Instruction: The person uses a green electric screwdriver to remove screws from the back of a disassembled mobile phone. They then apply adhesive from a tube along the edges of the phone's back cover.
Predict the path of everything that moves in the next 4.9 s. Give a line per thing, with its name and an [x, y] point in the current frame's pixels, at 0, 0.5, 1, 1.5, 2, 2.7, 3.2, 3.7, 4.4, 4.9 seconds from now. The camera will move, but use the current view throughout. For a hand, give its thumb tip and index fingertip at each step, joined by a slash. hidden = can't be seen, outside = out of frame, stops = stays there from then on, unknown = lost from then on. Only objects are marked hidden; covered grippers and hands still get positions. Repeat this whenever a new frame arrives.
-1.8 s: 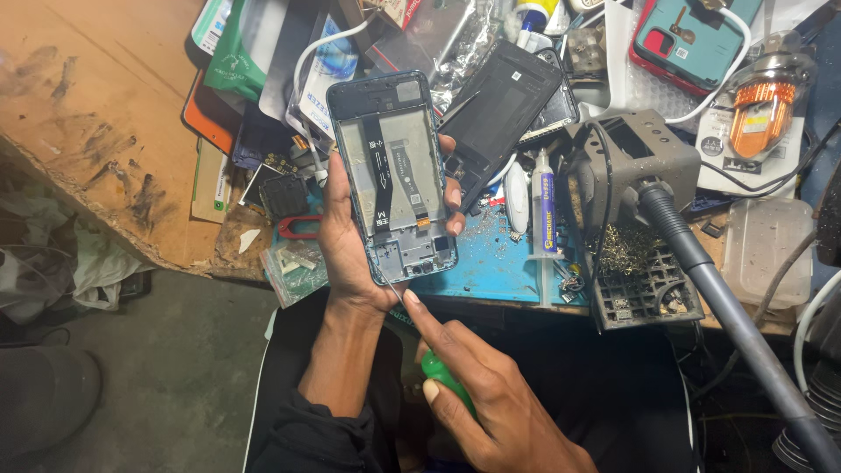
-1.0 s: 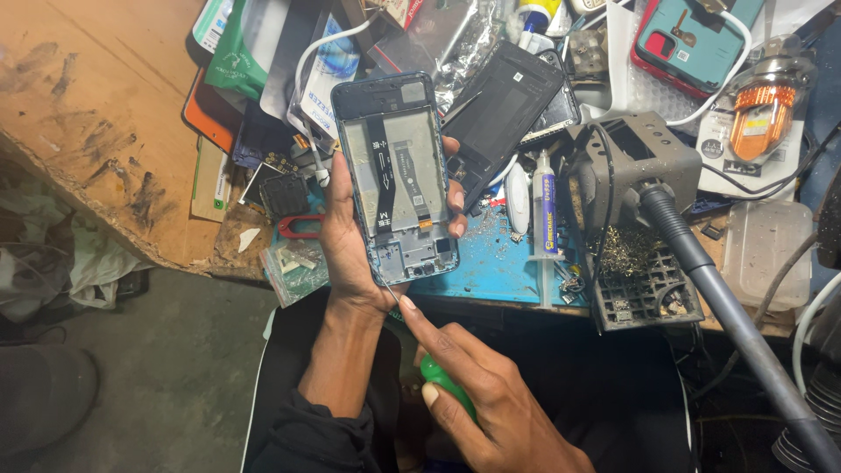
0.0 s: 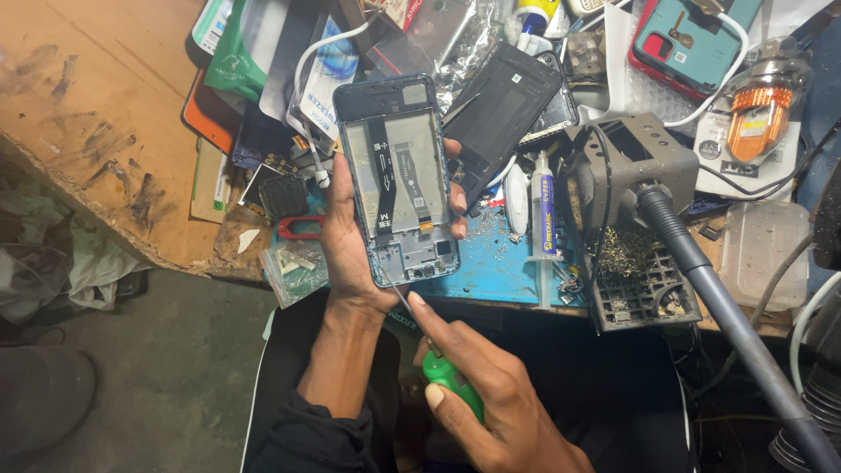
disassembled blue-framed smartphone: [396, 181] [421, 192] [426, 223] [419, 226] [399, 215] [458, 235] [437, 248] [430, 259] [407, 280] [407, 285]
green electric screwdriver: [453, 384] [473, 377] [475, 376] [475, 377] [478, 391] [497, 384] [497, 386] [493, 385] [483, 377] [480, 372]
left hand: [328, 154]/[423, 122] [402, 178]/[364, 104] [421, 233]/[442, 227] [423, 229]/[435, 229] [385, 198]/[413, 204] [343, 198]/[345, 200] [430, 210]/[411, 165] [424, 209]/[404, 173] [367, 200]/[405, 168] [344, 195]/[440, 168]
right hand: [434, 392]/[422, 299] [457, 377]/[455, 284] [459, 373]/[459, 285] [465, 379]/[458, 287] [470, 399]/[459, 297] [480, 387]/[455, 299] [483, 374]/[451, 305] [480, 379]/[442, 316] [455, 349]/[463, 277] [460, 351]/[469, 266]

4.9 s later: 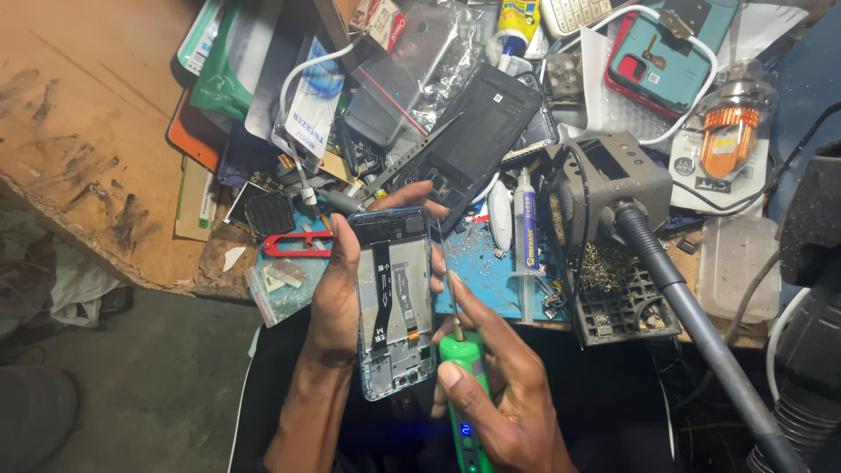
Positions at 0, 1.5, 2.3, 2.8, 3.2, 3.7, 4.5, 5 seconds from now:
green electric screwdriver: [465, 385] [447, 382] [429, 392] [415, 397] stops
left hand: [330, 215]/[423, 186] [321, 217]/[436, 187] stops
right hand: [445, 365]/[454, 280] [430, 361]/[443, 269] [413, 372]/[416, 277] [397, 387]/[397, 284] [399, 383]/[403, 283] [400, 388]/[400, 284] [401, 384]/[401, 284] [396, 381]/[400, 283]

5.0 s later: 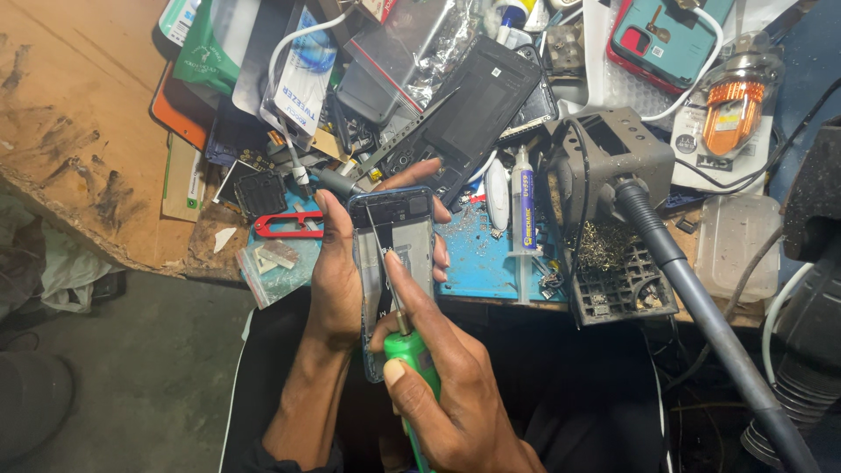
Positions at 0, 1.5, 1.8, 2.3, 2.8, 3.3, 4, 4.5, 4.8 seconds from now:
green electric screwdriver: [414, 377] [415, 376] [423, 374] [424, 374] [428, 373] [434, 369] [454, 358] [450, 364] [444, 368]
right hand: [393, 363]/[397, 264] [401, 364]/[401, 260] [408, 357]/[411, 257] [406, 357]/[412, 257] [409, 358]/[420, 253] [412, 353]/[422, 280] [448, 336]/[451, 246] [445, 337]/[424, 269] [440, 337]/[402, 315]

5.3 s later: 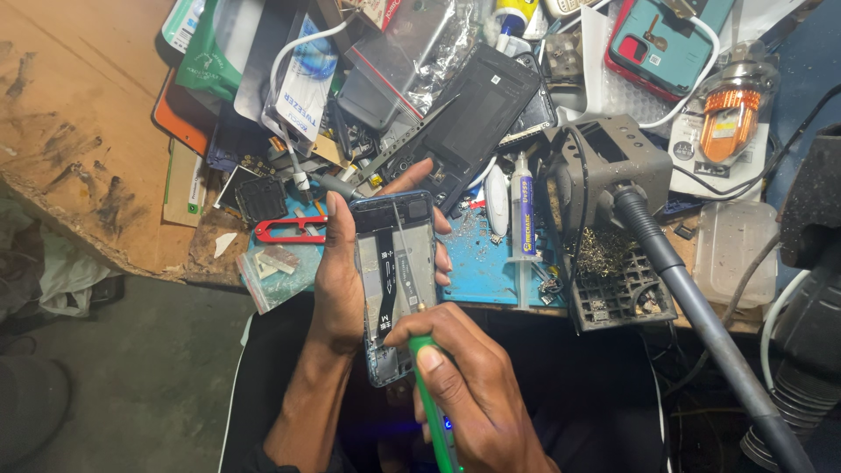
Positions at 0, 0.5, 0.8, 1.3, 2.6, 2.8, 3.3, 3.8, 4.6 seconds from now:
disassembled blue-framed smartphone: [396, 288] [395, 287] [395, 287] [397, 288] [396, 282] [394, 283] [396, 284] [391, 281] [355, 265]
green electric screwdriver: [432, 380] [432, 380] [421, 385] [419, 387] [449, 377] [449, 376] [447, 380] [468, 369] [485, 380]
left hand: [321, 197]/[423, 165] [323, 198]/[422, 165] [322, 198]/[423, 164] [325, 198]/[424, 165] [316, 202]/[416, 163] [317, 200]/[417, 163] [317, 202]/[417, 165] [306, 199]/[409, 161] [229, 191]/[333, 145]
right hand: [430, 345]/[396, 346] [427, 346]/[392, 343] [417, 350]/[383, 347] [415, 355]/[380, 351] [446, 343]/[412, 336] [446, 343]/[412, 336] [444, 346]/[412, 339] [470, 339]/[438, 319] [464, 352]/[457, 339]

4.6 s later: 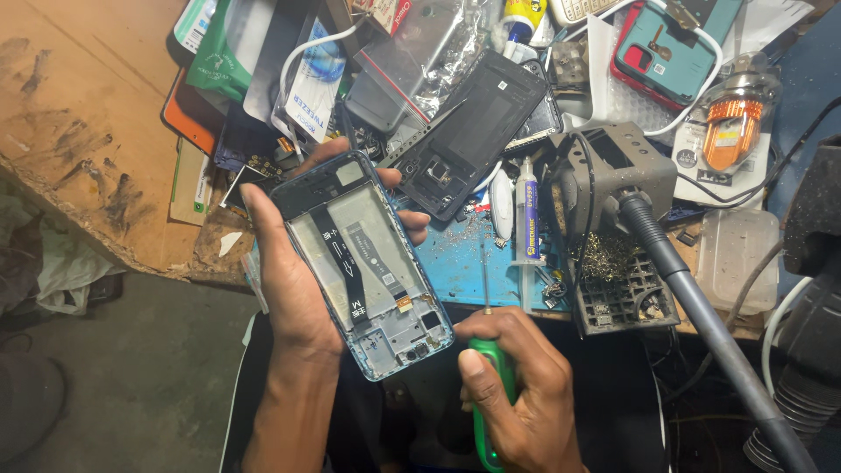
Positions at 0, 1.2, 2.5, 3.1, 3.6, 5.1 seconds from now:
disassembled blue-framed smartphone: [361, 264] [371, 252] [389, 269] [404, 267] [405, 261] [395, 224]
green electric screwdriver: [489, 380] [486, 378] [489, 364] [487, 358] [490, 352] [466, 361]
left hand: [239, 189]/[342, 144] [410, 231]/[406, 193] [352, 244]/[315, 227] [373, 259]/[317, 230] [393, 300]/[314, 225] [323, 270]/[340, 313]
right hand: [469, 352]/[461, 339] [469, 344]/[454, 329] [449, 345]/[462, 308] [450, 324]/[463, 301] [454, 321]/[469, 290] [428, 344]/[443, 271]

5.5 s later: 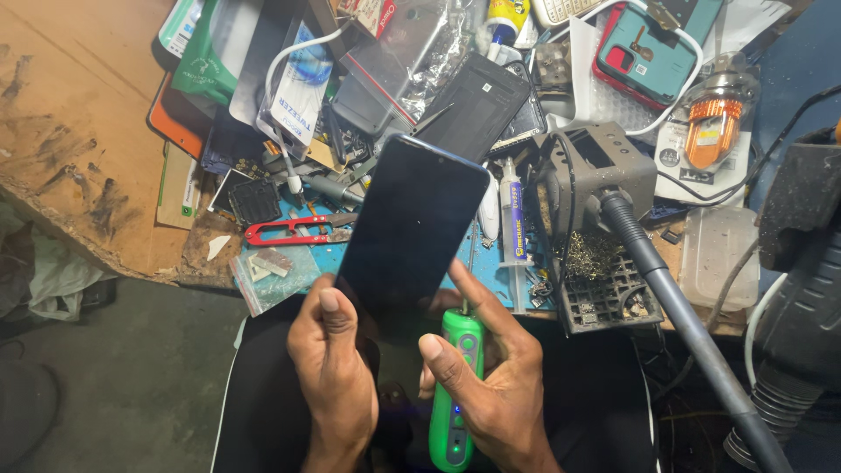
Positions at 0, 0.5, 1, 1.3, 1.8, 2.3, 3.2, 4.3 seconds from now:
disassembled blue-framed smartphone: [407, 236] [418, 262] [413, 268] [407, 267] [401, 263] [370, 269] [369, 271] [357, 263]
green electric screwdriver: [459, 363] [467, 370] [465, 373] [464, 370] [466, 368] [480, 359] [466, 377] [455, 381]
left hand: [326, 288]/[355, 324] [380, 296]/[352, 235] [444, 295]/[367, 202] [439, 288]/[366, 204] [437, 291]/[362, 201] [364, 262]/[363, 207] [324, 257]/[339, 210] [280, 228]/[364, 180]
right hand: [425, 340]/[449, 264] [427, 343]/[439, 319] [425, 347]/[426, 313] [417, 348]/[423, 308] [421, 344]/[427, 310] [431, 325]/[457, 270] [423, 341]/[427, 290] [397, 378]/[393, 333]

